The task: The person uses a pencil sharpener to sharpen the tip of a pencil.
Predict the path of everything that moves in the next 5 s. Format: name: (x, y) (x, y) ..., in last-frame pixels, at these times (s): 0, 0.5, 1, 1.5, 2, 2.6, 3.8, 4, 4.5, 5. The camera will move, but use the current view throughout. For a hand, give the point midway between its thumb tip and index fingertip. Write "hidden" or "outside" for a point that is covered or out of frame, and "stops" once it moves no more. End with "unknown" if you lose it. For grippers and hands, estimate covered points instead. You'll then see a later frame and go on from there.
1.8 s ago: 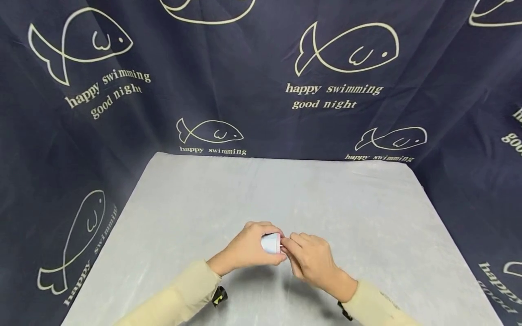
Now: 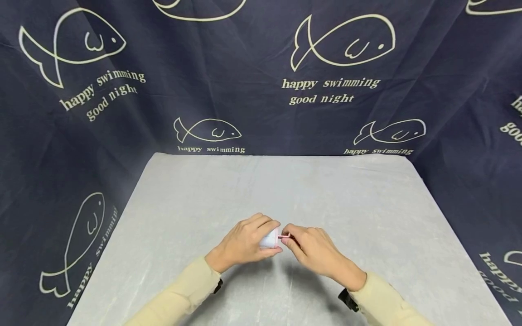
pale blue and pink pencil sharpener: (268, 238) (267, 237) (273, 246) (270, 240) (267, 244) (266, 240) (278, 258) (275, 252) (270, 250) (270, 246)
red striped pencil: (288, 237) (287, 238) (290, 244) (286, 244) (287, 245) (286, 245) (298, 258) (297, 250) (291, 252) (291, 245)
left hand: (285, 239) (287, 243) (288, 248) (289, 249) (284, 248) (285, 244) (296, 259) (293, 254) (291, 256) (288, 248)
right hand: (289, 242) (291, 240) (287, 249) (287, 243) (282, 247) (291, 244) (298, 263) (294, 256) (291, 254) (289, 247)

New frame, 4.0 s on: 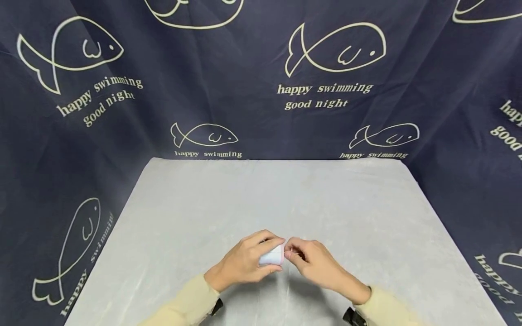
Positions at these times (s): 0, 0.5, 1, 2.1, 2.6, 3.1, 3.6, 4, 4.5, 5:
pale blue and pink pencil sharpener: (272, 255) (266, 253) (266, 249) (266, 252) (272, 261) (267, 254) (266, 248) (267, 249) (266, 245) (274, 261)
red striped pencil: (293, 253) (287, 255) (287, 248) (283, 258) (291, 259) (287, 253) (288, 246) (286, 253) (288, 246) (293, 260)
right hand: (290, 259) (287, 256) (285, 250) (286, 256) (289, 264) (286, 258) (285, 251) (284, 254) (284, 248) (291, 266)

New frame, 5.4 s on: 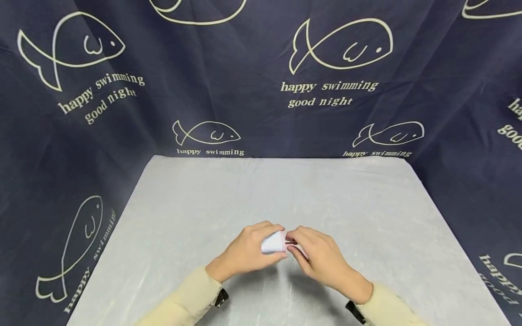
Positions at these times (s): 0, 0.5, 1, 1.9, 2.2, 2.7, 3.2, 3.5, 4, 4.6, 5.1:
pale blue and pink pencil sharpener: (272, 243) (273, 251) (267, 238) (265, 242) (267, 243) (269, 242) (269, 243) (266, 246) (272, 254) (266, 251) (272, 253)
red striped pencil: (295, 244) (293, 249) (287, 239) (288, 242) (288, 245) (291, 243) (291, 244) (288, 246) (294, 247) (287, 252) (293, 248)

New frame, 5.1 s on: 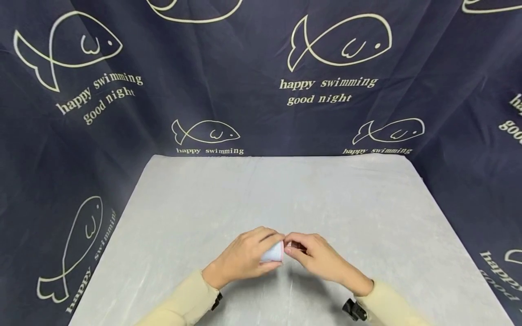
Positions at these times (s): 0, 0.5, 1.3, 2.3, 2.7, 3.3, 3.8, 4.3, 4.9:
pale blue and pink pencil sharpener: (272, 252) (266, 243) (264, 237) (263, 239) (266, 242) (256, 236) (255, 232) (252, 222) (247, 221)
red striped pencil: (293, 247) (286, 246) (285, 241) (284, 241) (286, 244) (287, 234) (292, 229) (307, 215) (308, 219)
left hand: (288, 251) (286, 246) (284, 240) (283, 241) (284, 244) (274, 238) (270, 233) (263, 223) (257, 221)
right hand: (288, 252) (287, 246) (287, 240) (288, 240) (285, 244) (292, 239) (297, 231) (312, 219) (311, 222)

